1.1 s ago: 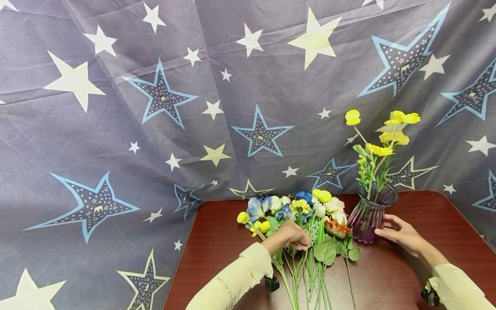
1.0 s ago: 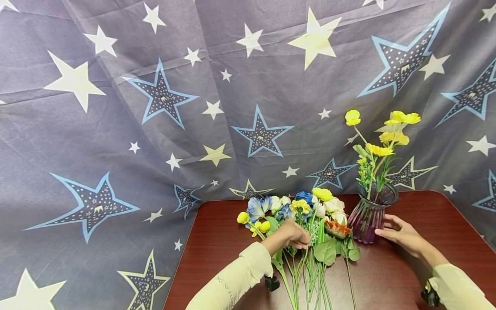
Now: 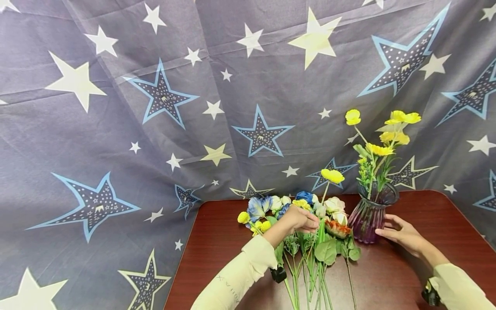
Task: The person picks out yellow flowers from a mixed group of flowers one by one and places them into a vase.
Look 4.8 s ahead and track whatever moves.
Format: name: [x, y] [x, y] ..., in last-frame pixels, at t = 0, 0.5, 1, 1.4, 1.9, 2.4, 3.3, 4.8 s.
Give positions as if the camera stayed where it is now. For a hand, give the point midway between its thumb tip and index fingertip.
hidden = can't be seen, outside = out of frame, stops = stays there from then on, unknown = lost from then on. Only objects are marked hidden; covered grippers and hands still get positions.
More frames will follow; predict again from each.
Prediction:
bright yellow poppy flower: [332, 177] [342, 168] [350, 156] [355, 146] [355, 127] [352, 110] [351, 100] [370, 112]
left hand: [313, 222] [321, 215] [329, 205] [335, 196] [342, 181] [344, 167] [350, 158] [363, 162]

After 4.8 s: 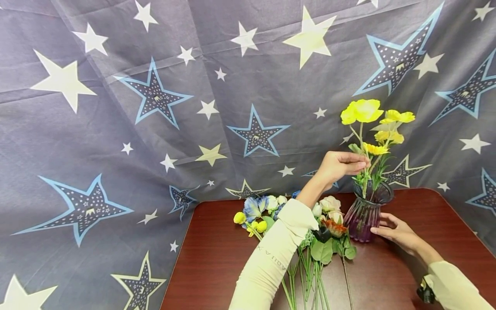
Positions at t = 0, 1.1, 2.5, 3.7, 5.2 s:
bright yellow poppy flower: [365, 112] [386, 130] [394, 141] [389, 160] [388, 158]
left hand: [359, 161] [367, 172] [365, 183] stops

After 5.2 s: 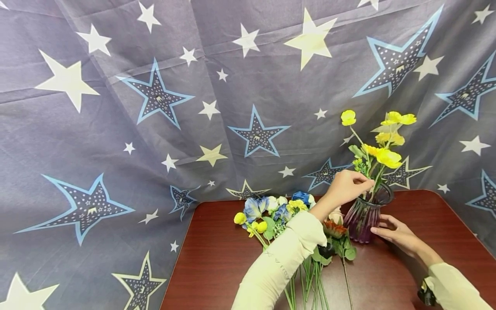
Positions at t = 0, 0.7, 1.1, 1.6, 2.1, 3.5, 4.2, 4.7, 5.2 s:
left hand: [365, 183] [347, 180] [334, 181] [321, 194] [310, 213] [296, 254] [296, 255] [296, 259] [296, 261]

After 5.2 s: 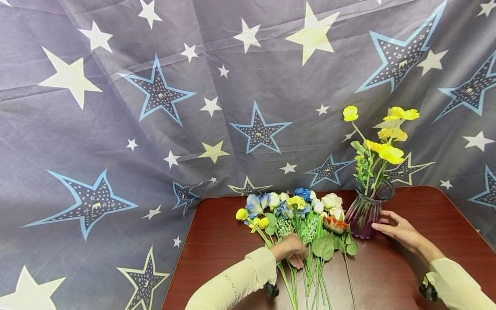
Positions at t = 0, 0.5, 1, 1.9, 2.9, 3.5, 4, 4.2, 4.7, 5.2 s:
pale yellow carnation: [296, 202] [296, 202] [297, 202] [297, 202] [299, 201] [306, 202] [306, 197] [307, 194] [311, 186] [315, 178]
left hand: [297, 257] [297, 261] [299, 262] [296, 256] [297, 252] [291, 253] [288, 248] [288, 245] [293, 240] [296, 234]

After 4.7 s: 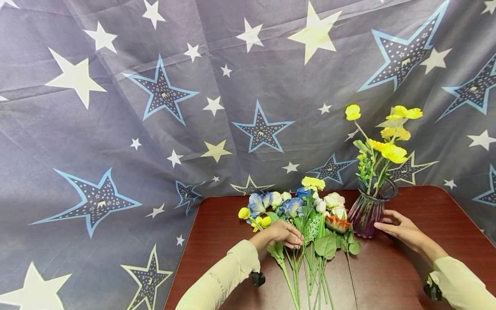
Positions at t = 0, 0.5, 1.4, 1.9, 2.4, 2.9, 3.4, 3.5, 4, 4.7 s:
pale yellow carnation: [313, 185] [317, 177] [323, 153] [331, 142] [338, 141] [347, 136] [360, 126] [361, 125] [356, 111] [370, 115]
left hand: [296, 239] [298, 233] [308, 212] [319, 205] [326, 205] [336, 202] [349, 196] [351, 194] [356, 180] [366, 176]

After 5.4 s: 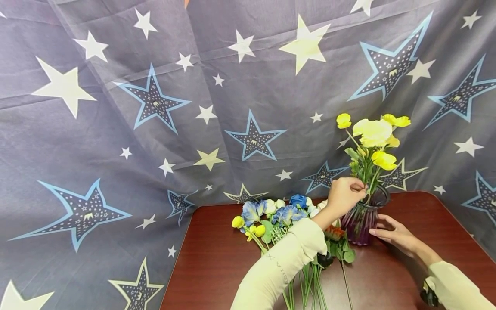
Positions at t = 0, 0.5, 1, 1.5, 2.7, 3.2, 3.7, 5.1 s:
pale yellow carnation: [374, 133] [384, 133] [372, 130] [372, 132] [376, 130] [370, 133] [370, 146] [369, 148]

